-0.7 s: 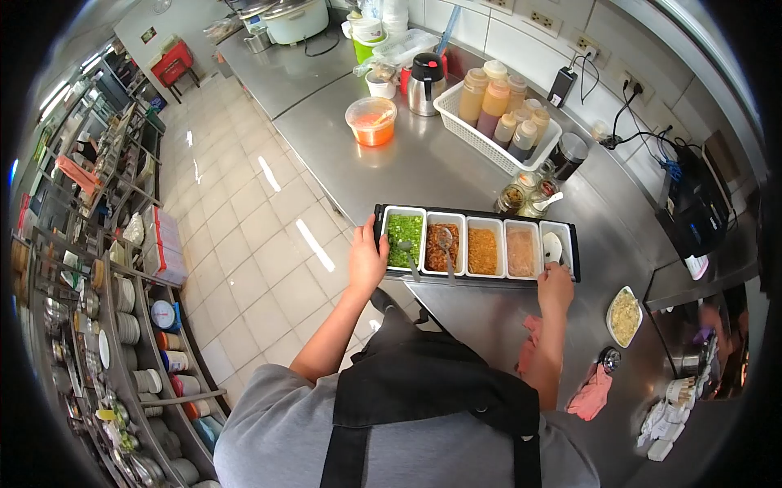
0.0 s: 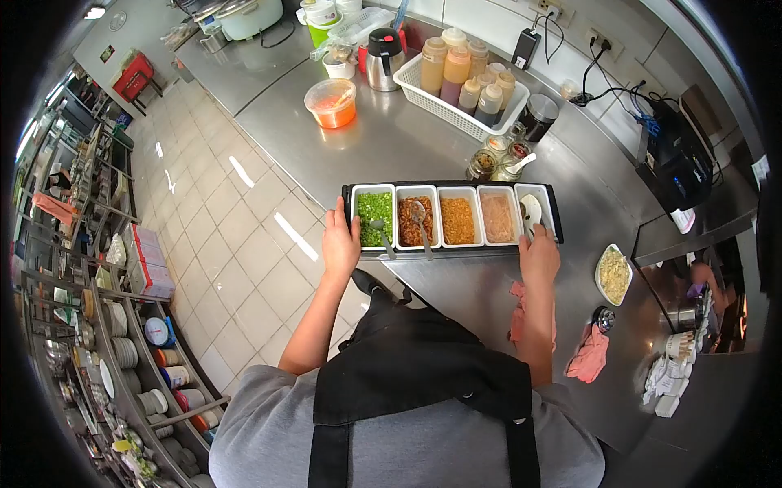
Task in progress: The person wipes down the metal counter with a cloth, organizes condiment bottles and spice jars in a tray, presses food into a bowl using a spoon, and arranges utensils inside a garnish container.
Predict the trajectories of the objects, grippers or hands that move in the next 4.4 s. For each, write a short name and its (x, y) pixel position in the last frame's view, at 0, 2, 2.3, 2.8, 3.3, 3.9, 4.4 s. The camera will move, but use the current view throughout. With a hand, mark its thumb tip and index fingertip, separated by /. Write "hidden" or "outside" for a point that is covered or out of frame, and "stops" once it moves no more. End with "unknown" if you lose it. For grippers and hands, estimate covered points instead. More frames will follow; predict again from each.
long metal spoon: (420, 224) (437, 228) (426, 228) stops
small metal spoon: hidden hidden hidden (523, 223) (525, 224) (526, 226) (472, 221)
right hand: (525, 238)/(533, 230) (443, 250)/(452, 254) (433, 246)/(444, 248) (524, 240)/(532, 237) (529, 242)/(535, 229) (534, 245)/(538, 233) (485, 244)/(484, 234)

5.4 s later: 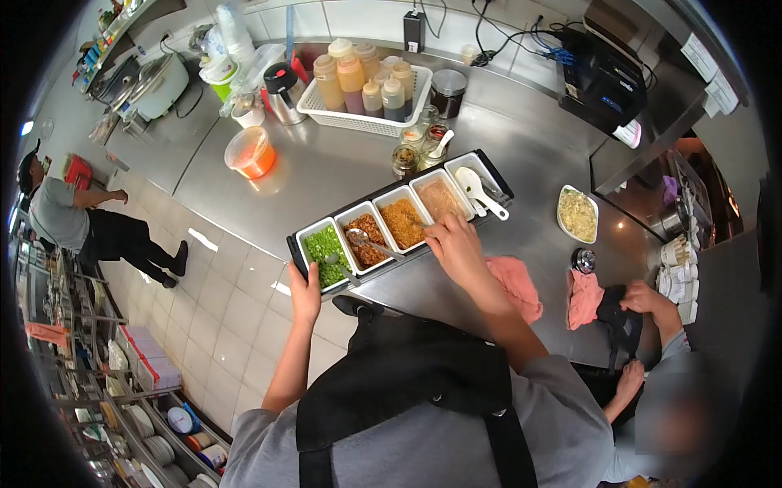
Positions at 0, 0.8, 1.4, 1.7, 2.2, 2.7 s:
black garnish tray with five white compartments: (401, 222) (506, 189) (534, 166) (531, 154) (536, 136) (537, 130)
left hand: (314, 264)/(299, 257) (459, 242)/(421, 208) (482, 204)/(452, 170) (475, 183)/(456, 171) (369, 244)/(367, 226) (357, 274)/(358, 259)
right hand: (430, 239)/(434, 229) (534, 209)/(538, 197) (552, 191)/(559, 182) (546, 177)/(555, 172) (542, 150)/(544, 151) (531, 157)/(538, 152)

